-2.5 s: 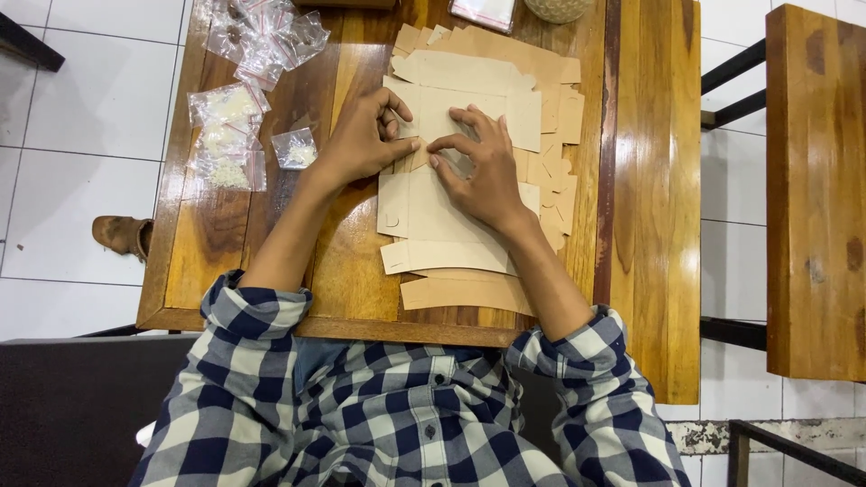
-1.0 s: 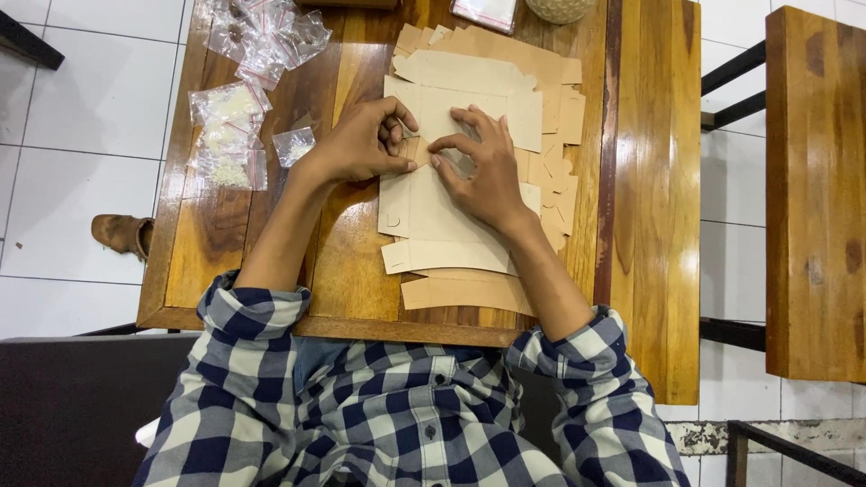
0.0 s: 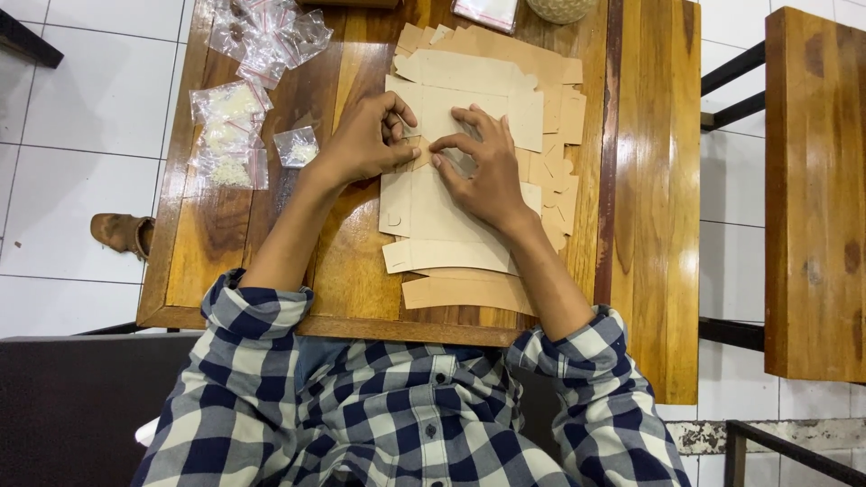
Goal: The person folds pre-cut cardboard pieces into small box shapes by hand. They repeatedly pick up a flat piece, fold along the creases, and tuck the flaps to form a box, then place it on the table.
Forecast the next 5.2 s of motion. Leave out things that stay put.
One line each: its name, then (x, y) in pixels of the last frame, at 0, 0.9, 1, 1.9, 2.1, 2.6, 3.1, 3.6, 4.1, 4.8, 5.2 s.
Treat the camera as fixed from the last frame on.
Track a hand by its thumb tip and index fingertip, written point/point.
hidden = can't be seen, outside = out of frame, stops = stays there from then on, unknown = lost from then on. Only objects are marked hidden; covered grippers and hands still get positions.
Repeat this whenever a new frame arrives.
die-cut cardboard box blank: (461, 158) (462, 157) (461, 157) (460, 156) (461, 156) (461, 141) (473, 116) (469, 139) (465, 88) (446, 136) (444, 135)
left hand: (403, 152)/(410, 125) (420, 140)/(410, 123) (419, 144)/(411, 125) (408, 152)/(424, 140) (406, 155)/(417, 140) (411, 126)/(408, 107) (411, 122)/(399, 89) (383, 99)/(389, 73) (403, 92)/(393, 64) (465, 184)/(470, 119) (461, 179)/(482, 146)
right hand: (434, 156)/(433, 150) (433, 159)/(432, 150) (434, 159)/(433, 150) (535, 156)/(502, 137) (530, 161)/(510, 148) (546, 148)/(528, 132) (551, 118)/(545, 110) (552, 142)/(556, 104) (518, 108)/(552, 146) (489, 156)/(496, 134) (492, 149)/(494, 117)

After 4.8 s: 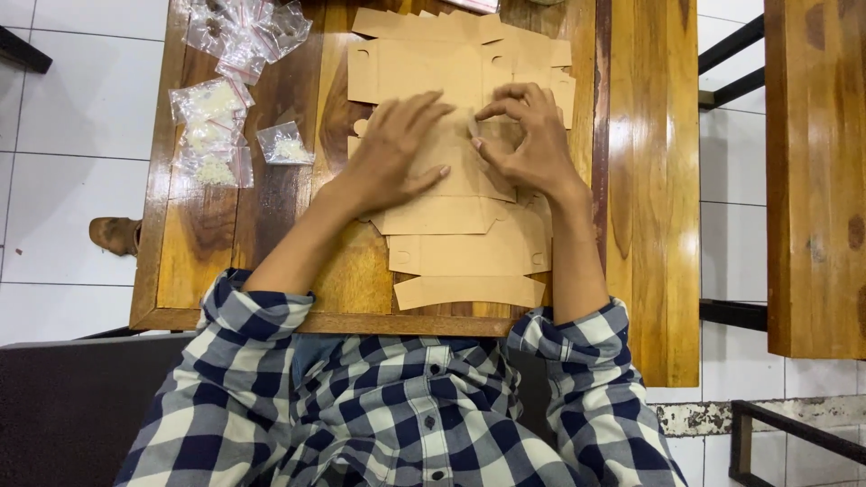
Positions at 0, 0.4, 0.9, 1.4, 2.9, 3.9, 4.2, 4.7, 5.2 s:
left hand: (452, 173)/(453, 106) (447, 169)/(467, 134) stops
right hand: (475, 144)/(481, 120) (478, 136)/(479, 103) (474, 139)/(477, 101) (472, 142)/(480, 97) (472, 125)/(485, 86) (468, 139)/(477, 97) (469, 129)/(480, 95) (477, 104)/(483, 93) (471, 134)/(479, 96)

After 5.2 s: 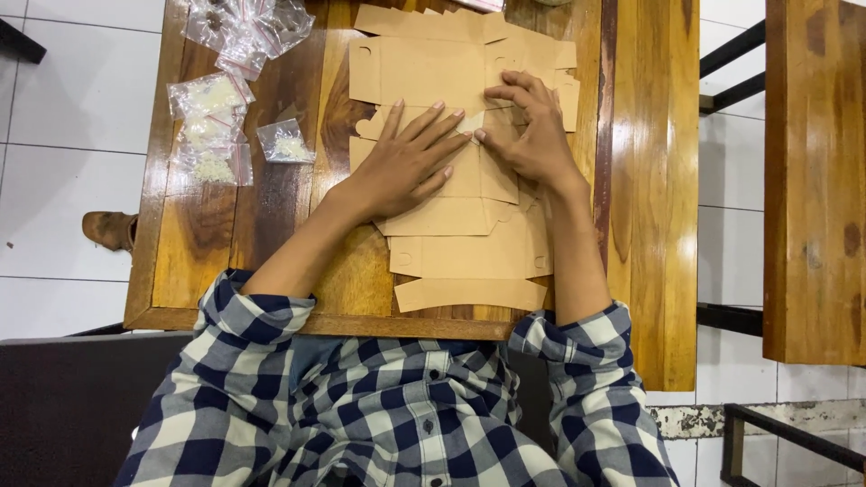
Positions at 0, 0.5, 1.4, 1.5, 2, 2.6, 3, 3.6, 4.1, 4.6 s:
left hand: (451, 171)/(471, 134) (452, 171)/(471, 135) (422, 140)/(433, 110) (385, 118)/(383, 102) (368, 142)/(359, 120) (373, 123)/(373, 102) (380, 116)/(388, 106) (382, 110)/(378, 91) (380, 110)/(382, 96) (400, 124)/(391, 104)
right hand: (475, 136)/(485, 98) (478, 123)/(488, 93) (483, 115)/(488, 96) (483, 117)/(485, 95) (444, 149)/(414, 116) (413, 161)/(404, 108) (410, 159)/(393, 121) (411, 159)/(394, 123) (415, 157)/(396, 123) (423, 152)/(409, 133)

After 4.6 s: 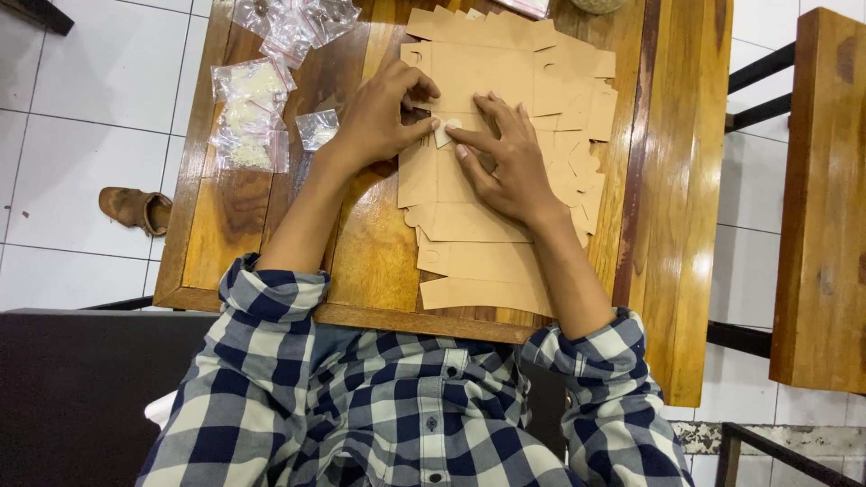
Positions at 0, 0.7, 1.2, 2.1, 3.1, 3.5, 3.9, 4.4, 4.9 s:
left hand: (437, 122)/(430, 101) (438, 138)/(431, 99) (434, 112)/(426, 90) (437, 145)/(430, 91) (435, 113)/(429, 93) (437, 136)/(430, 91) (437, 145)/(432, 92) (437, 127)/(430, 91) (437, 116)/(425, 90)

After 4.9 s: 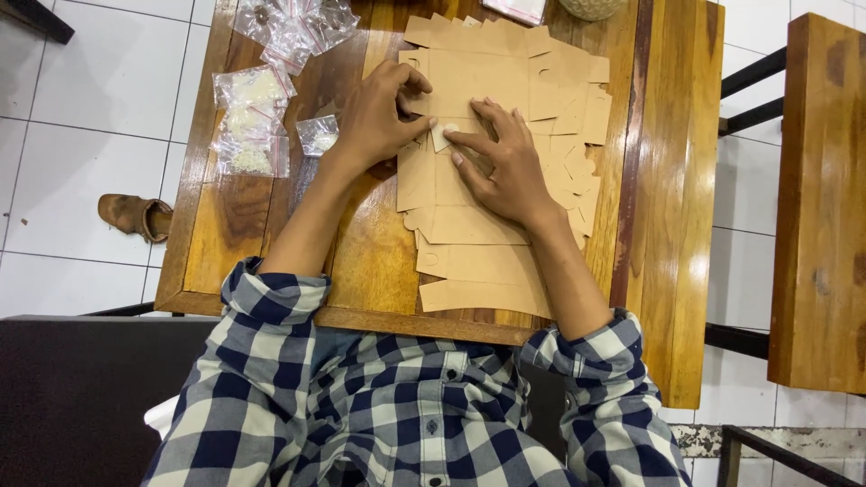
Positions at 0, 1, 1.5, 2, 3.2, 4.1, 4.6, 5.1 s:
die-cut cardboard box blank: (479, 133) (479, 132) (479, 134) (483, 135) (483, 135) (474, 128) (506, 68) (489, 141)
left hand: (435, 121)/(424, 95) (449, 143)/(433, 100) (415, 142)/(422, 117) (416, 144)/(422, 118) (432, 123)/(422, 103) (415, 104)/(405, 109) (388, 79)/(407, 86) (394, 89)/(435, 77)
right hand: (455, 156)/(447, 135) (452, 159)/(454, 107) (537, 142)/(541, 102) (546, 150)/(565, 146) (541, 175)/(551, 152) (544, 155)/(541, 149) (612, 105)/(611, 116) (572, 106)/(573, 110)

